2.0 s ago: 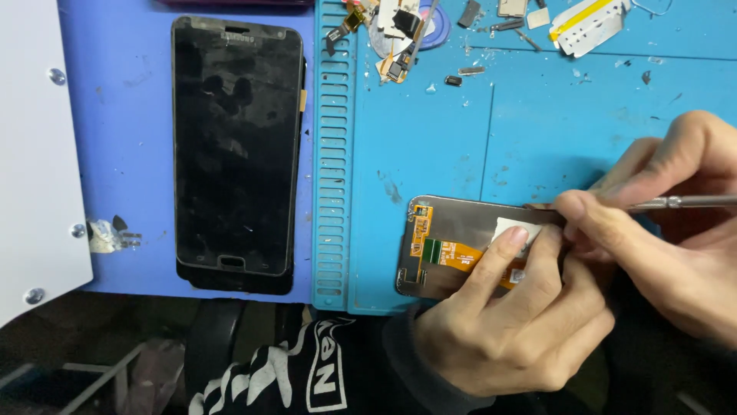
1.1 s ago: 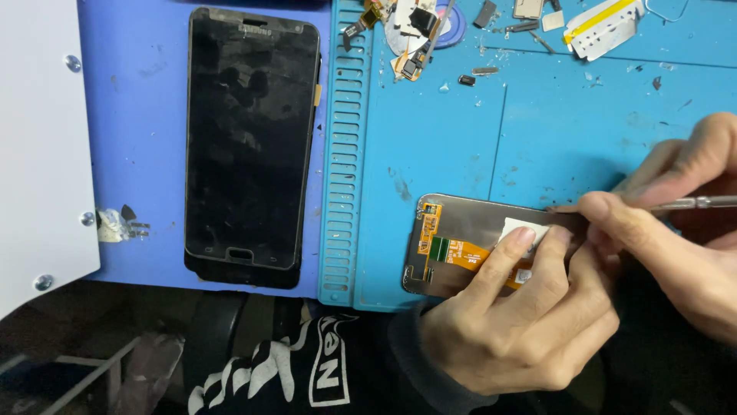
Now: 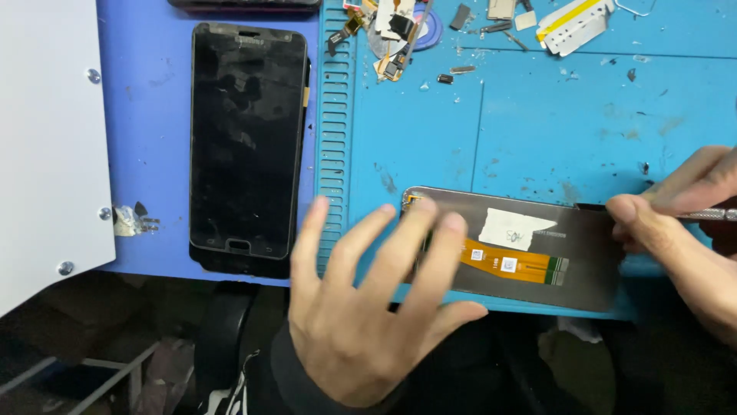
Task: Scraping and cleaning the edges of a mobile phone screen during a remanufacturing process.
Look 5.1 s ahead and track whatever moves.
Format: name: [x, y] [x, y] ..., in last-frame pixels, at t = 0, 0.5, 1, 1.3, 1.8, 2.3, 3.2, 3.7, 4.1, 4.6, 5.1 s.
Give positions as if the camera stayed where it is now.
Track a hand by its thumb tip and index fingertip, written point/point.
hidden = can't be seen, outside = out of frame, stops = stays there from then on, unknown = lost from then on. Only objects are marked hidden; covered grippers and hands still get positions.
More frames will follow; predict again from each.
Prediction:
phone screen panel with orange flex cable: [511, 249] [574, 248] [572, 248] [564, 246] stops
metal precision knife: [682, 213] [716, 217] [699, 211] [684, 213] [667, 205] [679, 209] [672, 204] [670, 204] [682, 210] [666, 203] [664, 203]
left hand: [491, 307]/[471, 245] [518, 312]/[502, 256] [557, 255]/[568, 223] [547, 256]/[558, 232] [549, 247]/[554, 234] stops
right hand: [621, 206]/[652, 225] [670, 205]/[668, 214] [642, 208]/[664, 207] [630, 214]/[638, 229] [605, 203]/[640, 204] [625, 208]/[659, 220] [616, 199]/[645, 202] [610, 205]/[636, 216] [614, 209]/[641, 225] [592, 197]/[640, 200] [595, 201]/[637, 217]

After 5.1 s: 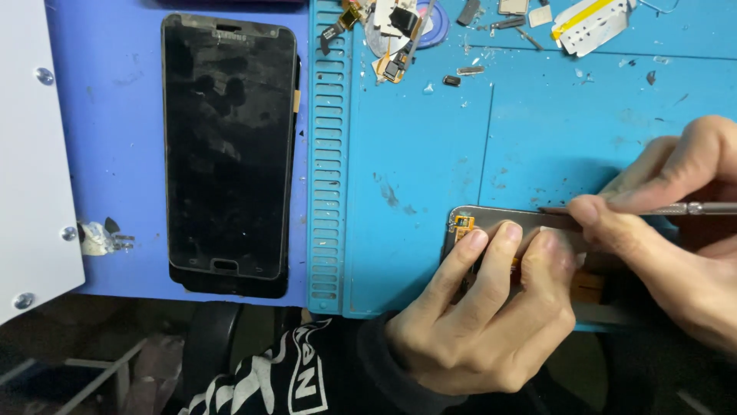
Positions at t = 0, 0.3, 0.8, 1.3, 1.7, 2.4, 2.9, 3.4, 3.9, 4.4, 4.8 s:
phone screen panel with orange flex cable: [561, 269] [563, 268] [560, 268] [559, 267] [559, 270] [560, 269] [558, 269] [559, 273] [581, 268] [614, 274] [614, 274]
metal precision knife: [661, 209] [678, 212] [665, 210] [661, 207] [675, 210] [664, 204] [642, 203] [666, 208] [690, 211] stops
left hand: [547, 263]/[546, 251] [550, 264]/[545, 257] [546, 266]/[548, 253] [546, 264]/[548, 251] [544, 267]/[548, 254] [546, 266]/[545, 254] [550, 273]/[541, 258] [543, 274]/[542, 255] [558, 290]/[567, 265] [560, 294]/[562, 282] [560, 298]/[571, 277]
right hand: [589, 205]/[632, 223] [617, 212]/[647, 234] [598, 205]/[648, 207] [596, 207]/[650, 214] [593, 209]/[641, 221] [593, 205]/[650, 215] [572, 203]/[622, 205] [596, 205]/[632, 224] [630, 205]/[645, 229] [636, 217]/[658, 226] [633, 218]/[662, 222]

